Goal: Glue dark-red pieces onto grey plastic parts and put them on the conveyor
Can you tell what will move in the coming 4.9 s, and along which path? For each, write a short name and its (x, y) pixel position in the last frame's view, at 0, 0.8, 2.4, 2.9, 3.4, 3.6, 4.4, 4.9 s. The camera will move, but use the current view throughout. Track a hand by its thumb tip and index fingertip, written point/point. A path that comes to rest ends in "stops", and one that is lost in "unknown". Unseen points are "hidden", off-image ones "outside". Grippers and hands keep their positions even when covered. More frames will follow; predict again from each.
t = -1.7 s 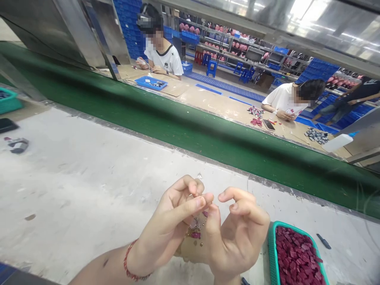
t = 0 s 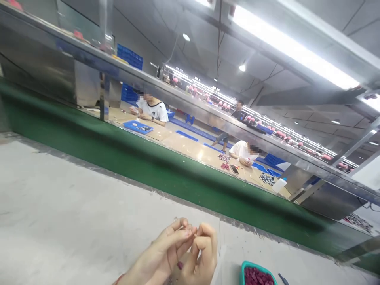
left hand: (193, 230)/(183, 229) (197, 243)/(186, 238) (192, 219)/(190, 234) (194, 227)/(191, 236) (195, 227)/(190, 230) (197, 225)/(188, 227) (183, 219)/(174, 212) (185, 222)/(176, 216)
right hand: (196, 241)/(187, 255) (205, 253)/(195, 274) unknown

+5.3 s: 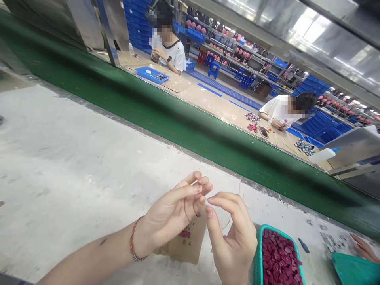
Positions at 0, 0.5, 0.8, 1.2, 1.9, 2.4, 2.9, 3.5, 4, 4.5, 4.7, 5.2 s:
left hand: (205, 189)/(194, 177) (204, 199)/(194, 182) (204, 201)/(195, 183) (204, 200)/(195, 183) (205, 198)/(199, 183) (203, 197)/(197, 181) (202, 197)/(193, 182) (201, 200)/(193, 184) (204, 202)/(198, 187) (208, 201)/(199, 190) stops
right hand: (211, 207)/(205, 203) (208, 209)/(205, 204) (209, 207)/(203, 206) (209, 207)/(204, 210) (208, 204)/(201, 209) (208, 204)/(200, 206) (206, 202)/(197, 206) (208, 206)/(211, 207) (208, 208)/(211, 209) (209, 208)/(208, 207) (210, 206)/(207, 207) (208, 205)/(203, 205)

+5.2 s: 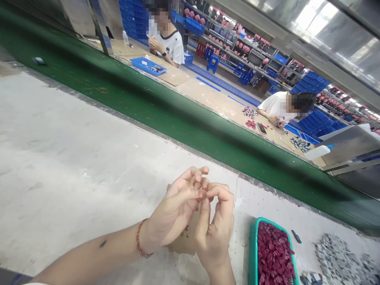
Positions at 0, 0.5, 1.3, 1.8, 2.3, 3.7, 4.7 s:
right hand: (207, 198)/(202, 198) (206, 199)/(205, 194) (211, 195)/(208, 189) unknown

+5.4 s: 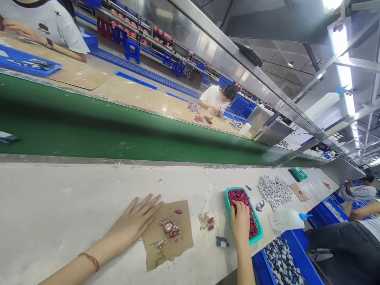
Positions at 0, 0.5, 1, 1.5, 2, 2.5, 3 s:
grey plastic part: (7, 138) (7, 138) (56, 171) (98, 200) (132, 223) (143, 229) (144, 233)
dark-red piece: hidden hidden hidden (189, 212) (173, 223) (179, 220) (171, 228)
left hand: (154, 216)/(165, 205) (137, 200)/(149, 187) (54, 124)/(56, 124) (101, 197)/(106, 188) (133, 223)/(134, 215) (145, 235)/(143, 225) (144, 237)/(142, 234)

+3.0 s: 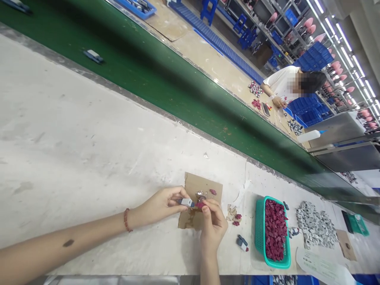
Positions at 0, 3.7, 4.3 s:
grey plastic part: (188, 203) (249, 138) (249, 138)
grey plastic part: (93, 56) (196, 110) (239, 179)
dark-red piece: (201, 205) (262, 145) (262, 145)
dark-red piece: hidden (276, 220) (220, 194)
left hand: (189, 209)/(186, 203) (182, 111)/(184, 103) (207, 169)/(201, 163)
right hand: (204, 205)/(200, 202) (274, 217)/(265, 211) (223, 195)/(218, 191)

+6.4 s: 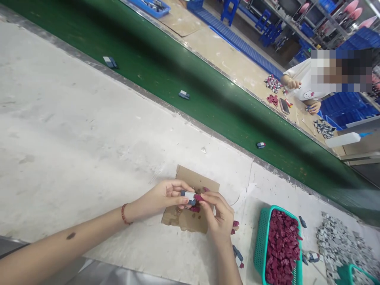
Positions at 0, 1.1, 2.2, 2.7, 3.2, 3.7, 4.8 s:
grey plastic part: (189, 197) (236, 135) (247, 133) stops
grey plastic part: (184, 94) (184, 94) (183, 160) (183, 179) (188, 191) (187, 195) (220, 128)
dark-red piece: (198, 197) (241, 136) (252, 133) stops
dark-red piece: hidden hidden (193, 198) (191, 198) (205, 197) (195, 196) (229, 132)
left hand: (192, 200)/(193, 194) (233, 134)/(233, 132) (190, 167)/(191, 165) (187, 183)/(188, 173) (188, 193)/(185, 184) (188, 200)/(186, 192) (225, 131)/(225, 126)
right hand: (202, 201)/(197, 198) (282, 231)/(274, 227) (197, 199)/(190, 202) (195, 199)/(188, 205) (208, 193)/(202, 194) (199, 196)/(194, 194) (282, 233)/(274, 231)

